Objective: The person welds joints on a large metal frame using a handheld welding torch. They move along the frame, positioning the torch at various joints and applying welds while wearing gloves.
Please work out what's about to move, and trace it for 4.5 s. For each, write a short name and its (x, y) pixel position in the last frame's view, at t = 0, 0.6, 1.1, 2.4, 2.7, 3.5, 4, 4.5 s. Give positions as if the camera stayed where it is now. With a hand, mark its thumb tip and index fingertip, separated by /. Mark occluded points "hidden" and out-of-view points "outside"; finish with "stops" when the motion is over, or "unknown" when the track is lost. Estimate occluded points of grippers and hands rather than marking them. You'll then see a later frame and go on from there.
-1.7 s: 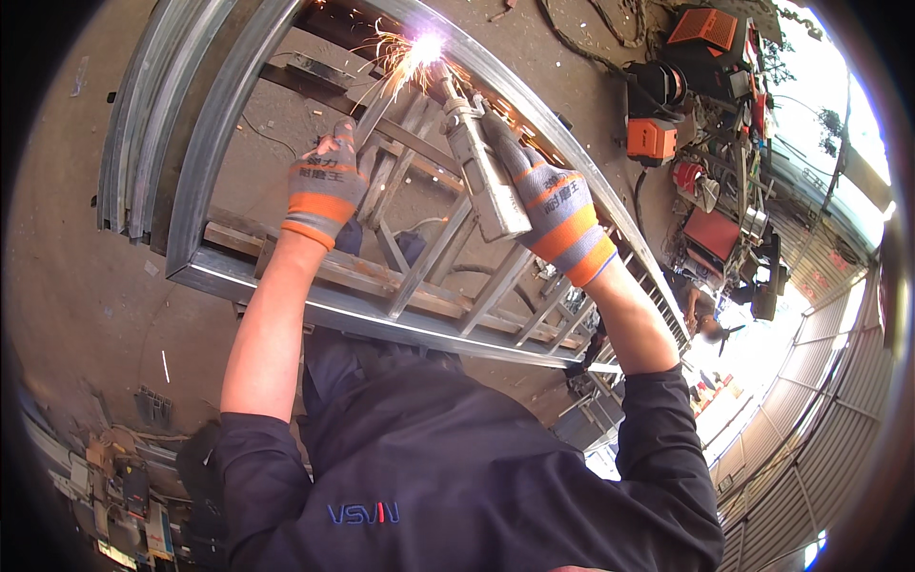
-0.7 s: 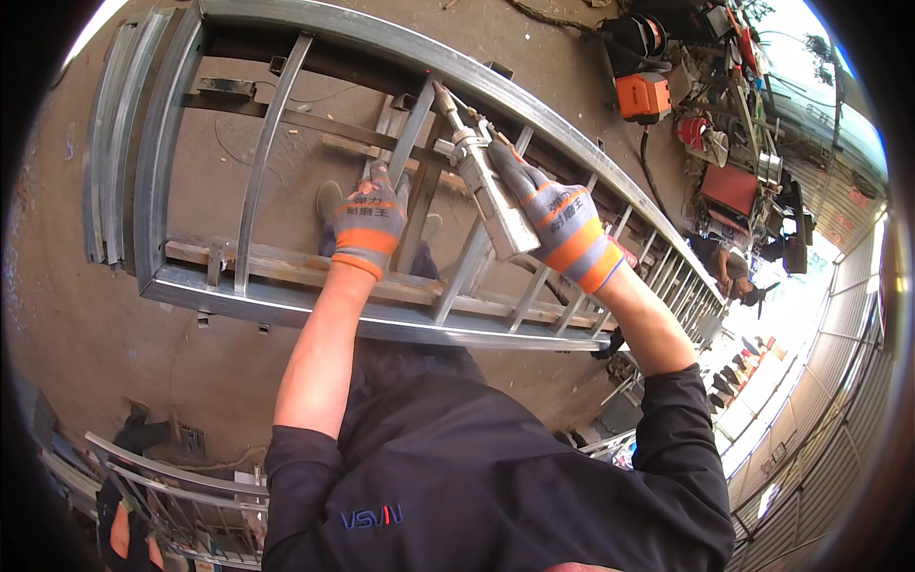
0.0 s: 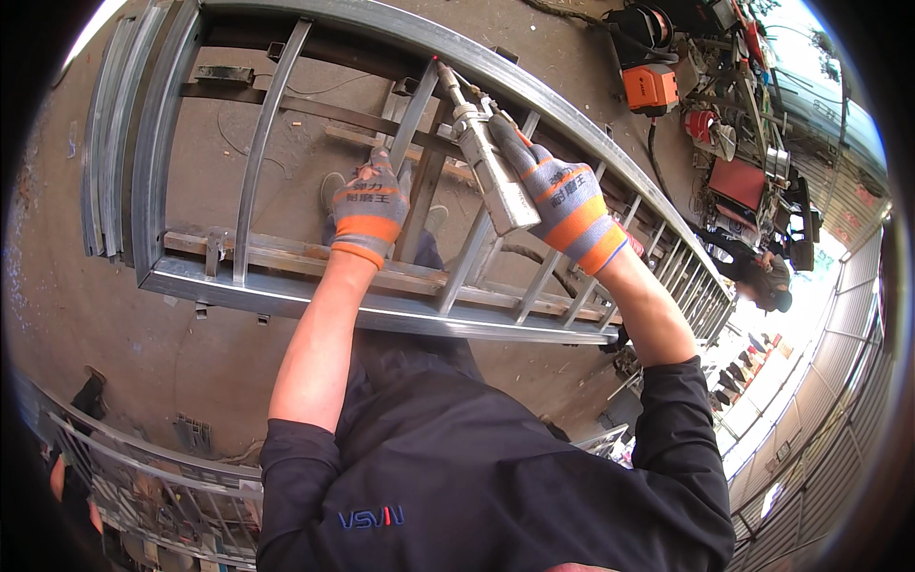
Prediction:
handheld welding torch: (490, 166) (491, 166) (497, 168) (534, 213) (569, 214) (571, 203) (574, 202) (578, 205)
left hand: (394, 180)/(378, 158) (397, 194)/(374, 150) (399, 181)/(373, 154) (472, 231)/(450, 186) (453, 228)/(433, 197) (461, 215)/(452, 188) (464, 219)/(449, 184) (468, 212)/(445, 187)
right hand: (520, 199)/(501, 119) (526, 196)/(501, 118) (522, 199)/(500, 120) (565, 229)/(545, 171) (594, 235)/(580, 184) (592, 225)/(581, 166) (596, 227)/(588, 166) (598, 229)/(591, 170)

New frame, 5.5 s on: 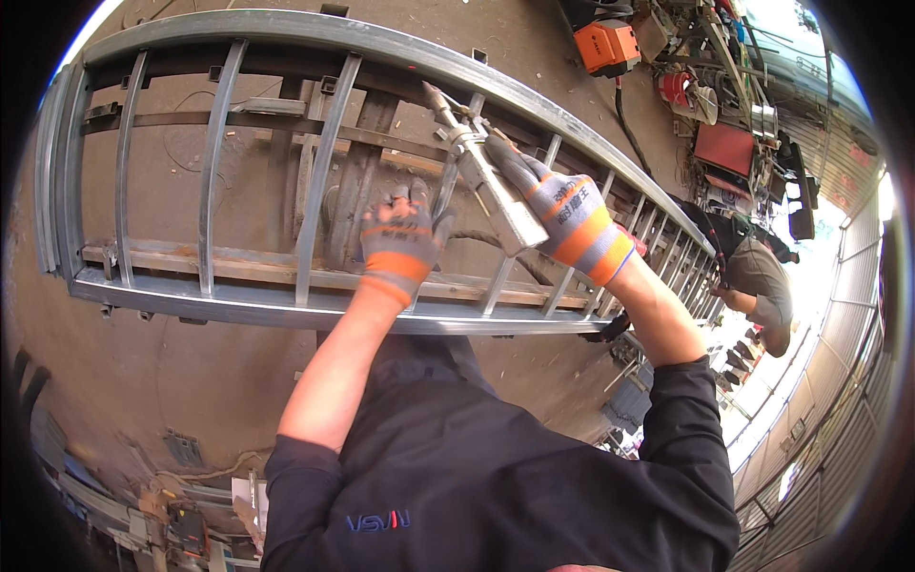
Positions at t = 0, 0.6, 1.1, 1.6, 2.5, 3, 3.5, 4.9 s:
handheld welding torch: (490, 189) (527, 185) (531, 186) (529, 186) (539, 191) (586, 235) (592, 223) (591, 211)
left hand: (438, 215)/(409, 187) (428, 199)/(407, 186) (436, 198)/(412, 191) (438, 198)/(409, 183) (436, 201)/(406, 180) (507, 237)/(494, 191) (498, 218)/(482, 192) (498, 215)/(483, 189)
right hand: (529, 221)/(501, 152) (555, 211)/(536, 151) (553, 213)/(536, 151) (553, 213)/(537, 148) (555, 215)/(544, 148) (605, 257)/(597, 202) (617, 241)/(606, 198) (604, 229)/(600, 182)

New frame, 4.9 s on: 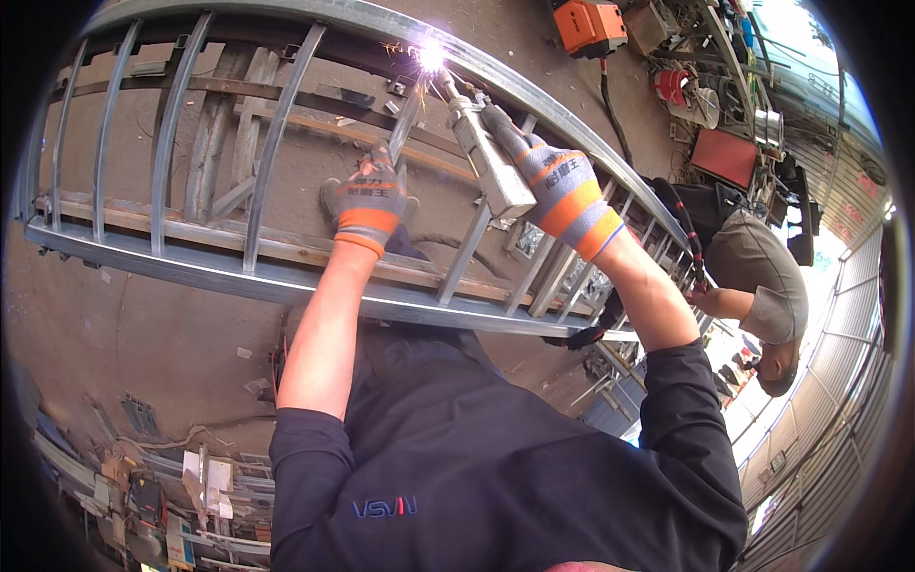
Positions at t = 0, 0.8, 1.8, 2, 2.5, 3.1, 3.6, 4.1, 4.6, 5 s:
handheld welding torch: (486, 157) (496, 162) (569, 213) (566, 208) (565, 206) (562, 207) (566, 208) (570, 209) (588, 238) (601, 244)
left hand: (393, 176)/(375, 144) (394, 182)/(371, 143) (471, 209)/(449, 188) (471, 208)/(452, 189) (475, 204)/(458, 195) (477, 203)/(459, 194) (476, 204)/(456, 192) (476, 209)/(457, 189) (528, 240)/(515, 194) (529, 227)/(509, 198)
right hand: (512, 187)/(492, 114) (517, 193)/(500, 114) (574, 236)/(577, 181) (574, 233)/(576, 177) (571, 231)/(573, 171) (568, 233)/(573, 170) (576, 233)/(574, 173) (580, 234)/(580, 176) (602, 259)/(601, 211) (607, 262)/(613, 220)

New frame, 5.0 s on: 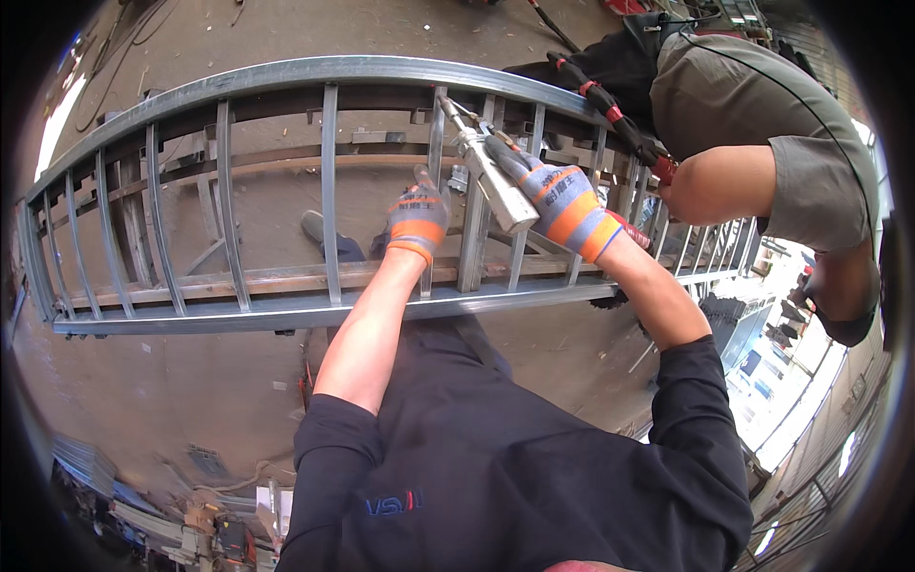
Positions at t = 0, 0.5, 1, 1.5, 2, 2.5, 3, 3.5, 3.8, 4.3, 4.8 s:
handheld welding torch: (495, 179) (490, 172) (490, 171) (491, 170) (498, 171) (502, 173) (524, 222) (560, 304) (456, 394) (482, 474) (686, 370)
left hand: (442, 193)/(413, 169) (440, 191)/(412, 171) (440, 189)/(413, 170) (439, 190)/(411, 171) (440, 191)/(410, 170) (442, 192)/(407, 170) (441, 186)/(410, 168) (451, 205)/(422, 169) (458, 323)/(454, 288) (422, 339)/(421, 307) (479, 273)/(470, 247)
right hand: (521, 200)/(491, 144) (516, 194)/(490, 135) (508, 190)/(482, 131) (510, 194)/(486, 130) (508, 189)/(489, 128) (524, 193)/(497, 134) (539, 250)/(531, 188) (566, 334)/(574, 283) (476, 397)/(454, 376) (505, 479)/(483, 462) (683, 397)/(686, 352)

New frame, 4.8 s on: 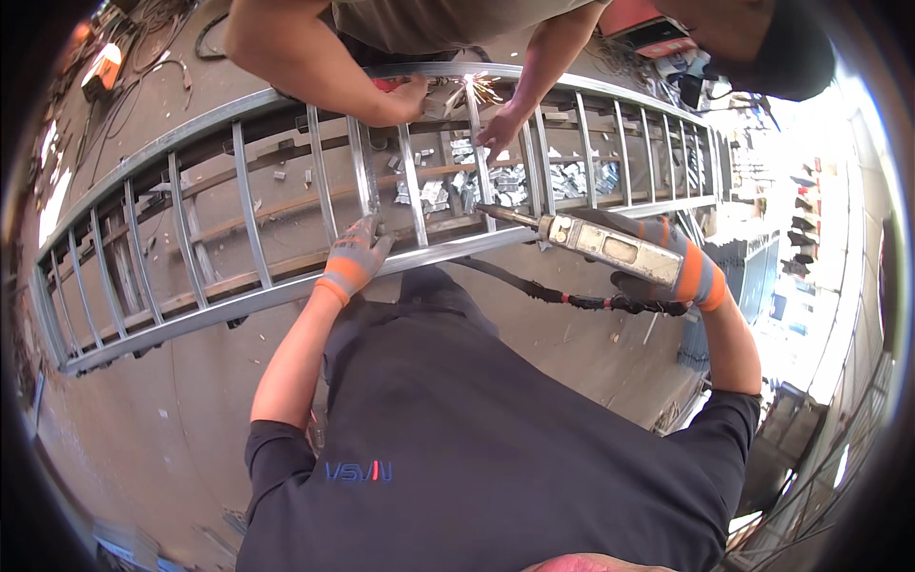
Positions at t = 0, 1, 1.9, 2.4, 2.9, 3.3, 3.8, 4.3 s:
handheld welding torch: (608, 247) (609, 391) (634, 199) (542, 185) stops
black welding cable with red tape: (550, 295) (564, 321) (563, 290) (602, 275) (604, 262) stops
left hand: (384, 239)/(376, 221) (529, 311)/(546, 283) (550, 287)/(529, 267) (597, 302)/(577, 288) stops
right hand: (621, 283)/(596, 227) (608, 397)/(602, 369) (662, 232)/(637, 195) (568, 199)/(538, 193) stops

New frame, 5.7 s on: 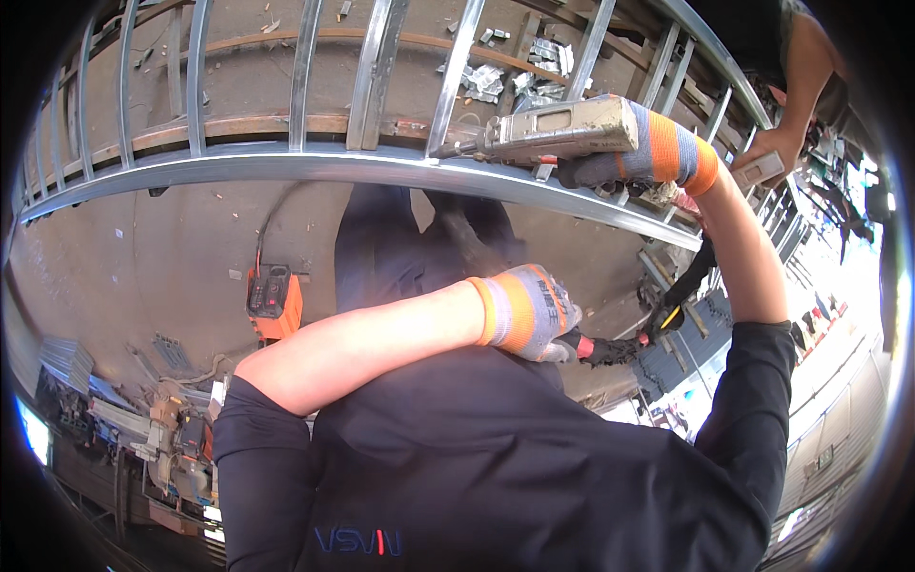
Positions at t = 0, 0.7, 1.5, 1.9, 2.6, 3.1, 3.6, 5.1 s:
handheld welding torch: (560, 132) (554, 131) (559, 134) (567, 135) (423, 95) (405, 92) (409, 94) (344, 72)
black welding cable with red tape: (582, 346) (589, 338) (587, 341) (588, 339) (510, 353) (486, 360) (487, 365) (432, 378)
left hand: (561, 354)/(551, 318) (563, 347)/(555, 311) (560, 351)/(552, 316) (559, 351)/(554, 314) (486, 359)/(476, 324) (460, 364)/(458, 325) (458, 369)/(458, 329) (401, 381)/(408, 340)
right hand: (581, 185)/(552, 148) (572, 179)/(546, 145) (585, 182)/(532, 139) (591, 181)/(527, 147) (441, 143)/(419, 122) (415, 139)/(386, 117) (419, 138)/(393, 115) (353, 121)/(341, 94)

